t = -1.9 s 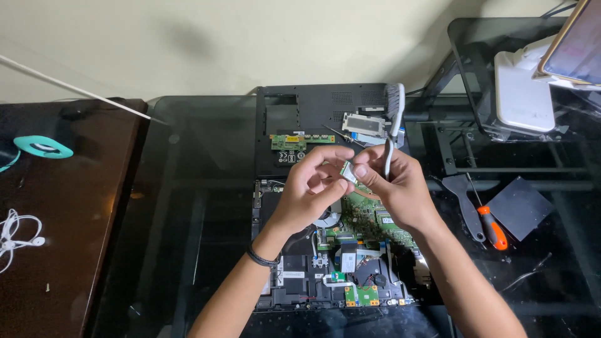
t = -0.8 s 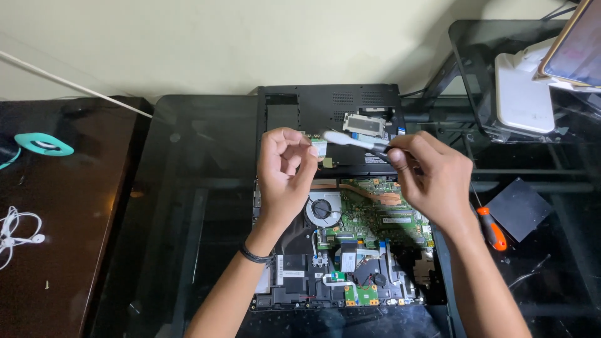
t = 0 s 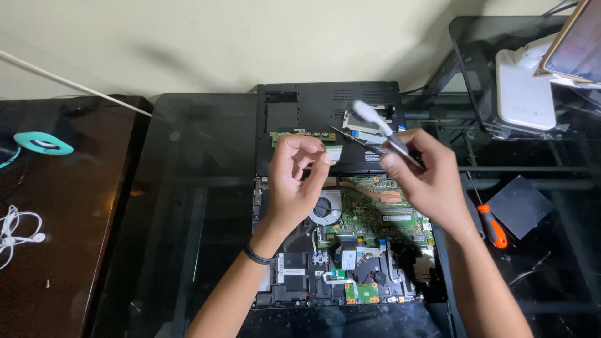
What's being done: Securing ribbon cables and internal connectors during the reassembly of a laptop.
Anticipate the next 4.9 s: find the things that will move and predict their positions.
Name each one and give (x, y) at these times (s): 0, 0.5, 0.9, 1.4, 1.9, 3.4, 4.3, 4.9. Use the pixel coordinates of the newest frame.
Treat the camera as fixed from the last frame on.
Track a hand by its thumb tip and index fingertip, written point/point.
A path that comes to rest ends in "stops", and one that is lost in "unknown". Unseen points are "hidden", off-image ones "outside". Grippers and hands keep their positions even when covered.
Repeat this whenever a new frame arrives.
white and gray toothbrush: (392, 137) (395, 130) (381, 137) (373, 145) (366, 147) (365, 161) (382, 154) (373, 165)
small wireless card: (333, 154) (351, 167) (347, 160) (337, 158) (336, 153) (305, 138) (346, 171) (332, 158)
left hand: (327, 157)/(317, 150) (355, 181)/(349, 153) (342, 166)/(340, 147) (334, 156)/(340, 143) (338, 160)/(338, 151) (307, 145)/(305, 133) (353, 175)/(343, 167) (359, 183)/(355, 173)
right hand: (384, 157)/(386, 148) (359, 163)/(361, 167) (353, 168)/(354, 172) (352, 165)/(353, 157) (380, 153)/(364, 160) (376, 157)/(375, 171) (358, 165)/(363, 164) (358, 165)/(361, 158)

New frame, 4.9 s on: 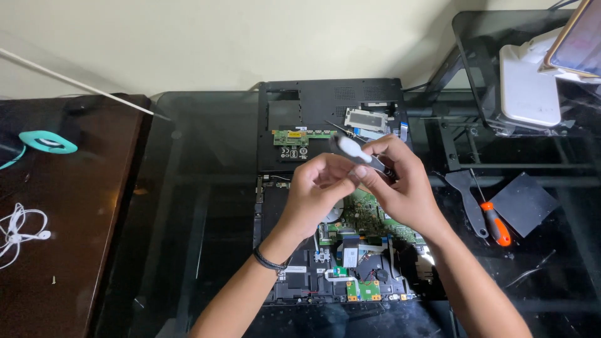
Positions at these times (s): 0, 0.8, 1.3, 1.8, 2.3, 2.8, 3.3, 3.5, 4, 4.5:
white and gray toothbrush: (374, 162) (363, 146) (365, 155) (360, 156) (384, 138) (383, 152) (343, 181) (343, 174) (342, 176) (371, 157)
small wireless card: (333, 156) (314, 140) (302, 131) (307, 134) (311, 136) (348, 172) (335, 192) (331, 200) (297, 205) (316, 221)
left hand: (360, 181)/(357, 171) (312, 143)/(310, 141) (300, 138)/(297, 136) (304, 138)/(301, 138) (309, 144)/(305, 142) (352, 178)/(348, 169) (343, 203)/(337, 200) (335, 205)/(334, 197) (302, 212)/(306, 202) (316, 233)/(318, 217)
right hand: (359, 163)/(362, 156) (379, 147)/(368, 161) (384, 150)/(378, 155) (384, 154)/(379, 153) (410, 138)/(405, 146) (366, 172)/(363, 158) (337, 189)/(337, 196) (338, 186)/(333, 186) (339, 187)/(338, 196) (366, 177)/(363, 186)

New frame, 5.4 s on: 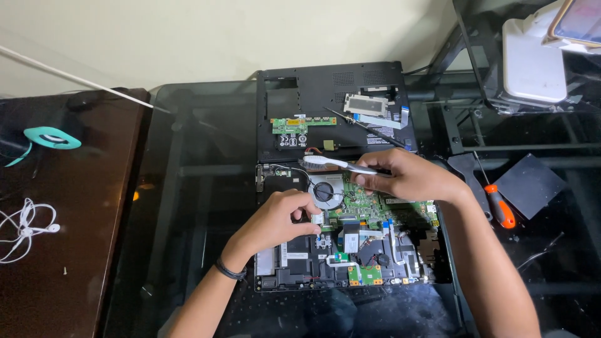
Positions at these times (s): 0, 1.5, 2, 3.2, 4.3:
white and gray toothbrush: (351, 167) (367, 148) (366, 148) (363, 144) (358, 156)
right hand: (357, 179)/(359, 189) (369, 165)/(372, 177) (369, 164)/(374, 176) (365, 166)/(375, 181) (372, 161)/(372, 165)

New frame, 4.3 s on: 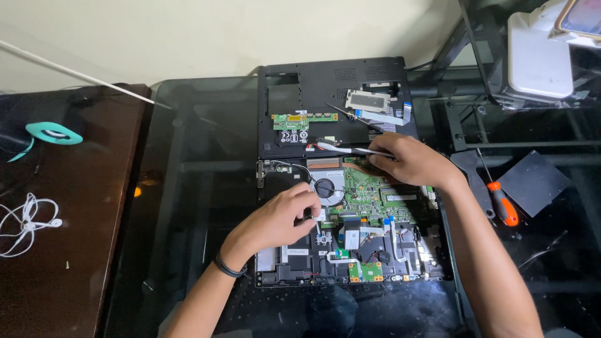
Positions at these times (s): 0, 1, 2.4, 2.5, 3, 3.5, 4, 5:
black precision screwdriver with blue cap: (373, 126) (377, 127) (388, 152) (388, 152) (392, 158) (390, 157) (389, 158) (392, 154)
left hand: (312, 222)/(313, 219) (300, 171)/(300, 160) (332, 141)/(333, 148) (338, 148)/(334, 150) (337, 144)/(329, 153) (338, 142)/(331, 152) stops
right hand: (373, 158)/(373, 162) (385, 139)/(392, 130) (414, 149)/(400, 160) (415, 150)/(400, 160) (418, 144)/(396, 156) (413, 152)/(396, 157) (414, 153)/(396, 164) (409, 161)/(399, 171)

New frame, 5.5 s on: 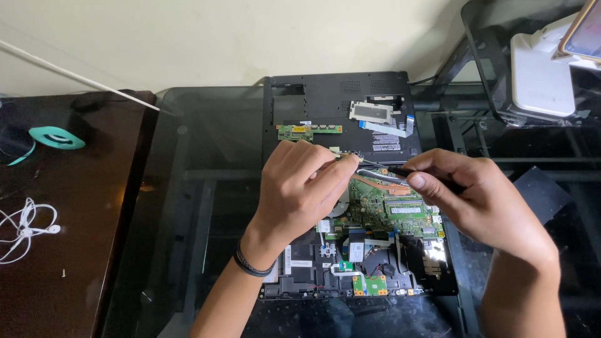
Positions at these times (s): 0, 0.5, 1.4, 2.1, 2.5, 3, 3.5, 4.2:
black precision screwdriver with blue cap: (401, 171) (401, 171) (425, 146) (438, 151) (443, 138) (427, 174) (359, 201) (346, 205)
thin black and white antenna wires: hidden hidden (315, 186) (317, 199) stops
left hand: (350, 157)/(353, 161) (333, 155)/(344, 171) (315, 141)/(322, 139) (329, 150)/(335, 139) (314, 205)/(312, 207) (306, 214)/(304, 211) (312, 219)/(300, 210) (315, 221)/(303, 209)
right hand: (411, 179)/(403, 181) (413, 179)/(407, 182) (448, 145)/(434, 137) (462, 152)/(448, 143) (472, 147)/(475, 135) (442, 180)/(454, 162) (352, 213)/(357, 203) (337, 218)/(344, 209)

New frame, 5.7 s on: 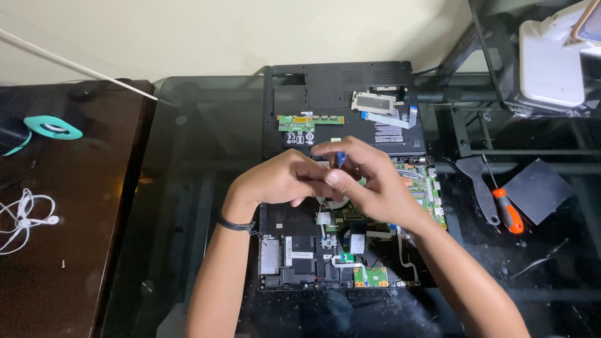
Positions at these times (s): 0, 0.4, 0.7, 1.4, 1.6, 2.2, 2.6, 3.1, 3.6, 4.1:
black precision screwdriver with blue cap: (334, 173) (333, 167) (333, 165) (326, 169) (326, 170) (324, 179) (325, 174) (324, 174) (330, 174) (383, 160)
left hand: (335, 191)/(336, 194) (335, 183)/(341, 184) (337, 180)/(344, 187) (332, 183)/(341, 177) (330, 182)/(342, 177) (329, 196)/(337, 189) (329, 187)/(341, 187) (333, 191)/(334, 193) (336, 197)/(342, 188) (346, 186)/(358, 173)
right hand: (326, 170)/(314, 154) (322, 169)/(325, 161) (332, 161)/(323, 147) (321, 165)/(316, 152) (331, 163)/(314, 142) (321, 171)/(308, 160) (326, 167)/(312, 158) (321, 165)/(315, 160) (330, 167)/(323, 153) (406, 147)/(411, 132)

